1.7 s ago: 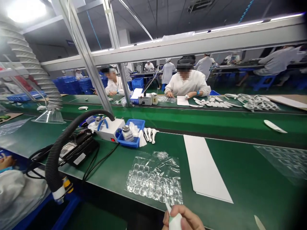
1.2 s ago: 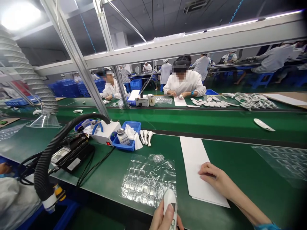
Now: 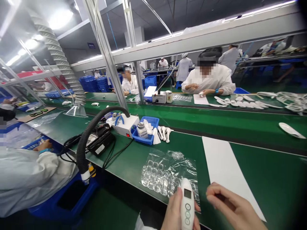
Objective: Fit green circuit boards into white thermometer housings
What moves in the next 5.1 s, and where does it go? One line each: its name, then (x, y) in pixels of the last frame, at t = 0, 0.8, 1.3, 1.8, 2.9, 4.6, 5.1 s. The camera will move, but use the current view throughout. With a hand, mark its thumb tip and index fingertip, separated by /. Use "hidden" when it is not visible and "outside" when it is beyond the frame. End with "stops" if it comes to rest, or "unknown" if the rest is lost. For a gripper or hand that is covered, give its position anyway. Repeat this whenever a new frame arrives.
white thermometer body with green circuit board: (187, 204) (185, 205) (184, 201) (190, 182) (169, 115) stops
white thermometer front cover: (188, 206) (186, 206) (185, 203) (191, 181) hidden hidden hidden
white thermometer body with green circuit board: hidden hidden hidden hidden (180, 139) (150, 147) (146, 158)
white thermometer front cover: (291, 130) (291, 130) (291, 130) (291, 130) (291, 130) (205, 116) (190, 134)
left hand: (177, 184)/(197, 209) (175, 186)/(190, 201) (183, 193)/(183, 191) (178, 169)/(183, 172) (179, 143)/(181, 137) (153, 141)/(152, 142) (156, 160)/(152, 164)
right hand: (208, 193)/(209, 200) (188, 191)/(187, 200) (187, 194)/(187, 198) unknown

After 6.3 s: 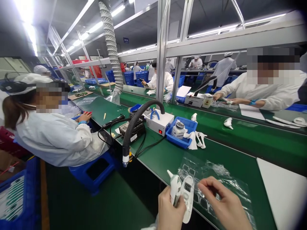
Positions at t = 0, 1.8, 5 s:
white thermometer body with green circuit board: (175, 190) (132, 188) hidden
white thermometer front cover: (187, 198) (131, 187) hidden
left hand: (182, 197)/(183, 194) (123, 183)/(134, 185) unknown
right hand: (200, 185)/(202, 190) (140, 179)/(139, 186) unknown

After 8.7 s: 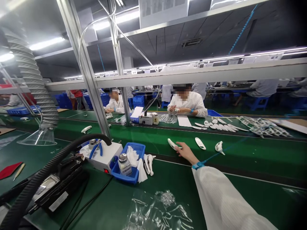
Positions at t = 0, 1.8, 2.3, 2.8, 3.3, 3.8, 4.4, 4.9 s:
white thermometer body with green circuit board: (173, 145) (68, 179) stops
white thermometer body with green circuit board: (220, 148) outside outside outside outside outside outside outside
white thermometer front cover: (200, 143) hidden outside outside outside outside outside outside
small clear display window: hidden hidden hidden hidden hidden (137, 226) outside outside

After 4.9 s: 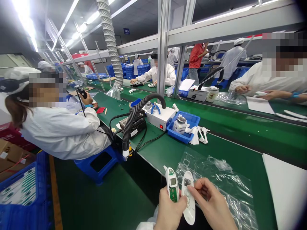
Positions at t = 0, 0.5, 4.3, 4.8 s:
white thermometer front cover: (188, 197) (182, 196) hidden hidden
small clear display window: (187, 183) (180, 181) hidden hidden
left hand: (184, 196)/(180, 196) (178, 195)/(175, 198) unknown
right hand: (190, 185)/(196, 191) (184, 182)/(191, 187) unknown

